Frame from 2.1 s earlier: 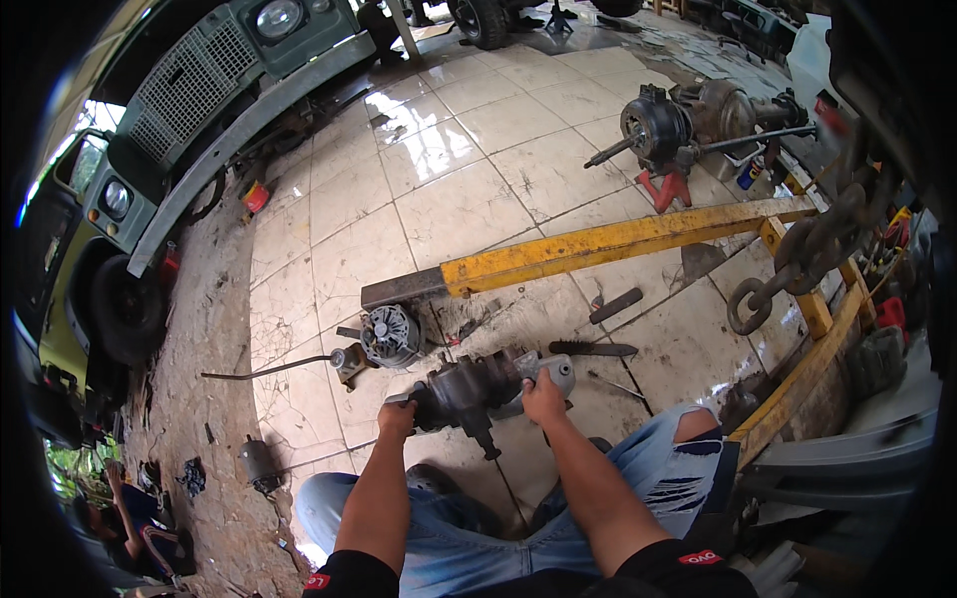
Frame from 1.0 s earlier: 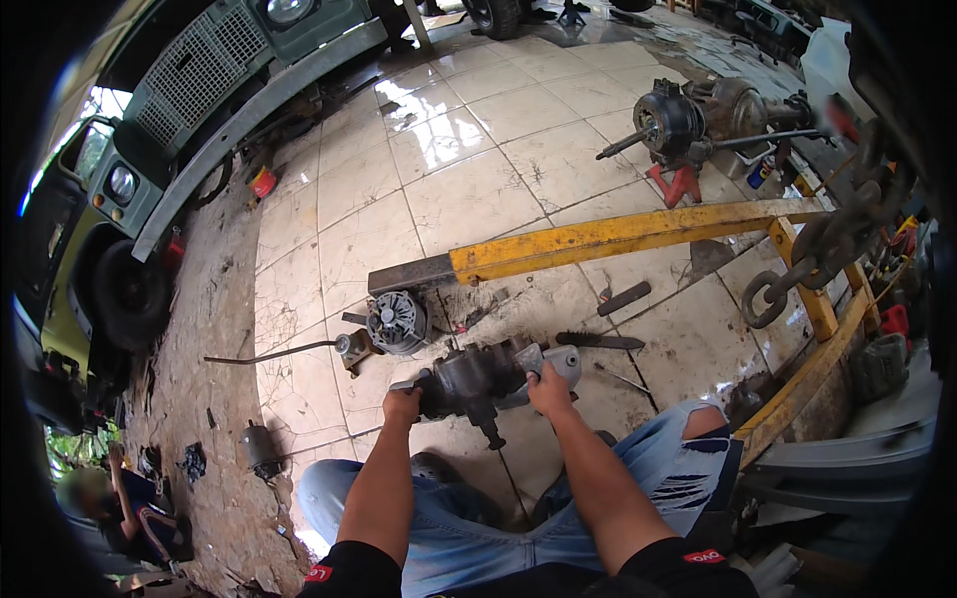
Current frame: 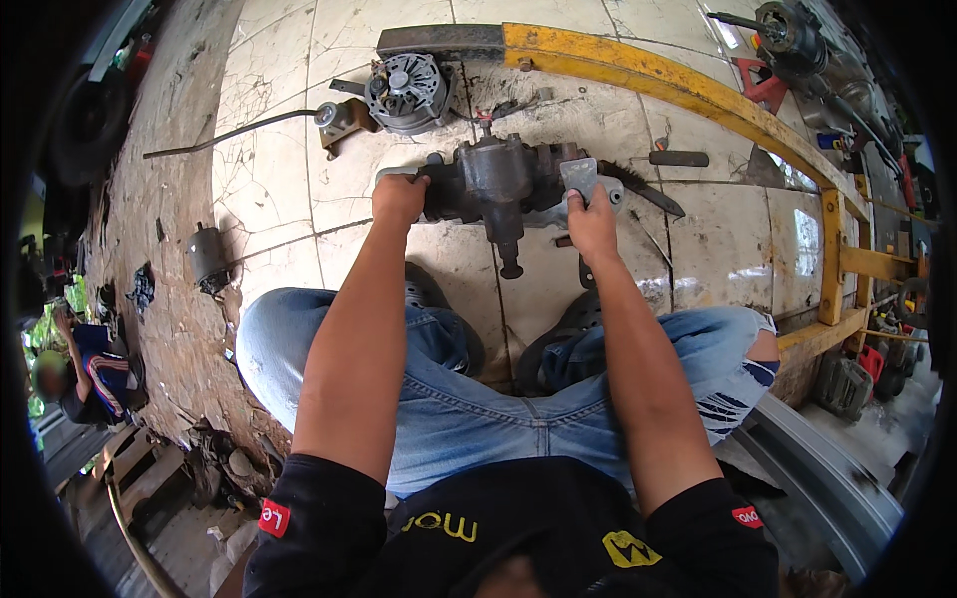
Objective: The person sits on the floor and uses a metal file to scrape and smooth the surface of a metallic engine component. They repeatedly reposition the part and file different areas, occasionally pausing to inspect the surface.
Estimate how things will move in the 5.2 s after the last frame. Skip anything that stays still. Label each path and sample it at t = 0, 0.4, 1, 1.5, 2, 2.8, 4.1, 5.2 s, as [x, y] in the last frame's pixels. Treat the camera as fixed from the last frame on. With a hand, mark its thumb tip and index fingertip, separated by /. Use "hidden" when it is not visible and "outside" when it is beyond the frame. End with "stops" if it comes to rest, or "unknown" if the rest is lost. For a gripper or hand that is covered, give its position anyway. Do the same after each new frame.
metal scraper with dark handle: [583, 206] [573, 206] [571, 205] [575, 206] [563, 202] [589, 204] [580, 215] [573, 211]
right hand: [571, 191]/[581, 195] [564, 192]/[576, 194] [560, 192]/[573, 194] [564, 190]/[577, 193] [549, 191]/[564, 190] [581, 200]/[586, 186] [565, 196]/[578, 197] [562, 198]/[576, 195]

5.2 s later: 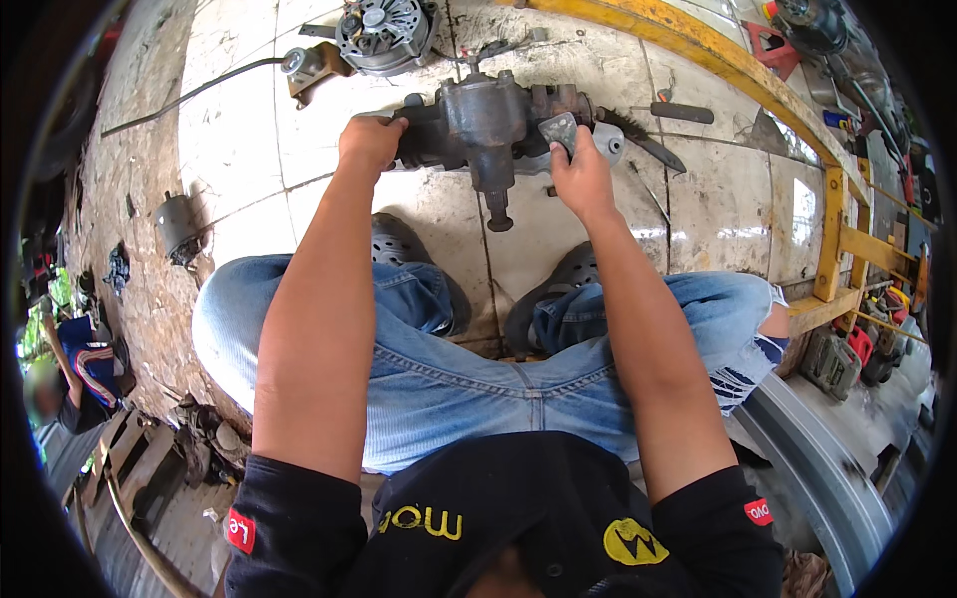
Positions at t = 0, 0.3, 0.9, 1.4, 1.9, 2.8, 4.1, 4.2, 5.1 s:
metal scraper with dark handle: [570, 158] [576, 157] [597, 148] [601, 143] [589, 142] [591, 137] [621, 132] [616, 133] [536, 190]
right hand: [558, 144]/[573, 142] [562, 142]/[577, 144] [582, 139]/[588, 133] [580, 128]/[590, 129] [569, 129]/[576, 122] [571, 124]/[577, 118] [589, 125]/[596, 114] [585, 124]/[591, 112] [549, 147]/[536, 164]

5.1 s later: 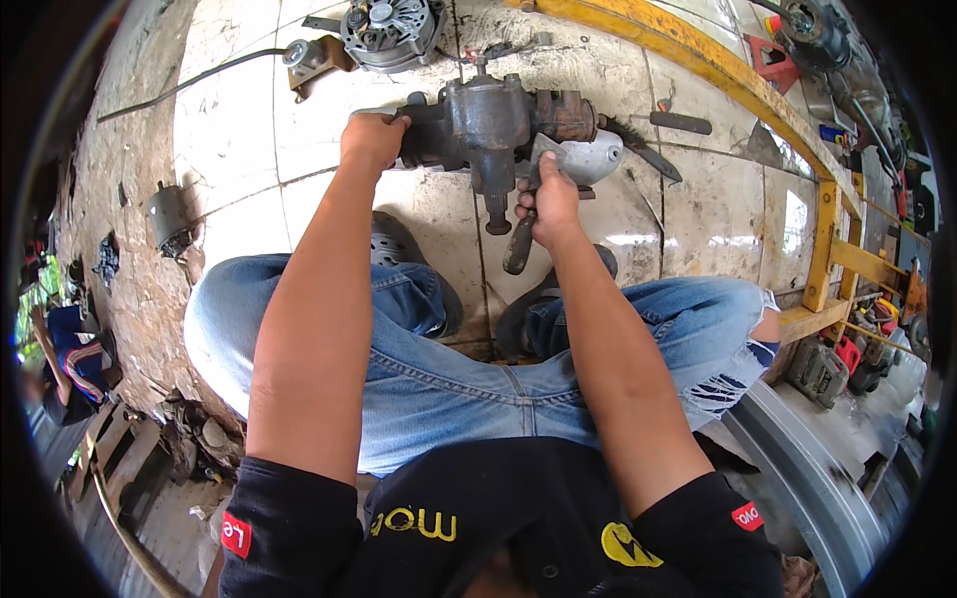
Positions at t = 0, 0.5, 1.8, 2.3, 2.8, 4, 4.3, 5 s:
metal scraper with dark handle: [534, 194] [536, 192] [526, 192] [536, 189] [535, 186] [589, 166] [605, 154] [596, 153]
right hand: [549, 152]/[534, 169] [551, 148]/[538, 166] [540, 142]/[524, 161] [546, 137]/[531, 156] [552, 137]/[536, 157] [577, 148]/[590, 138] [581, 133]/[588, 122] [570, 138]/[577, 133]

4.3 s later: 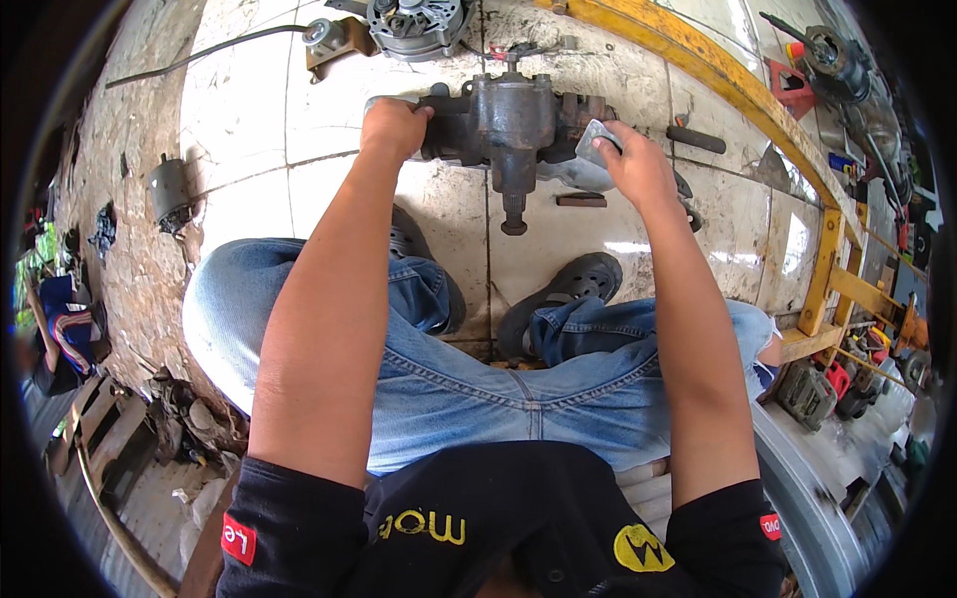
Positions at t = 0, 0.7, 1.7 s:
right hand: [602, 141]/[609, 130] [591, 145]/[597, 140] [581, 149]/[592, 149]

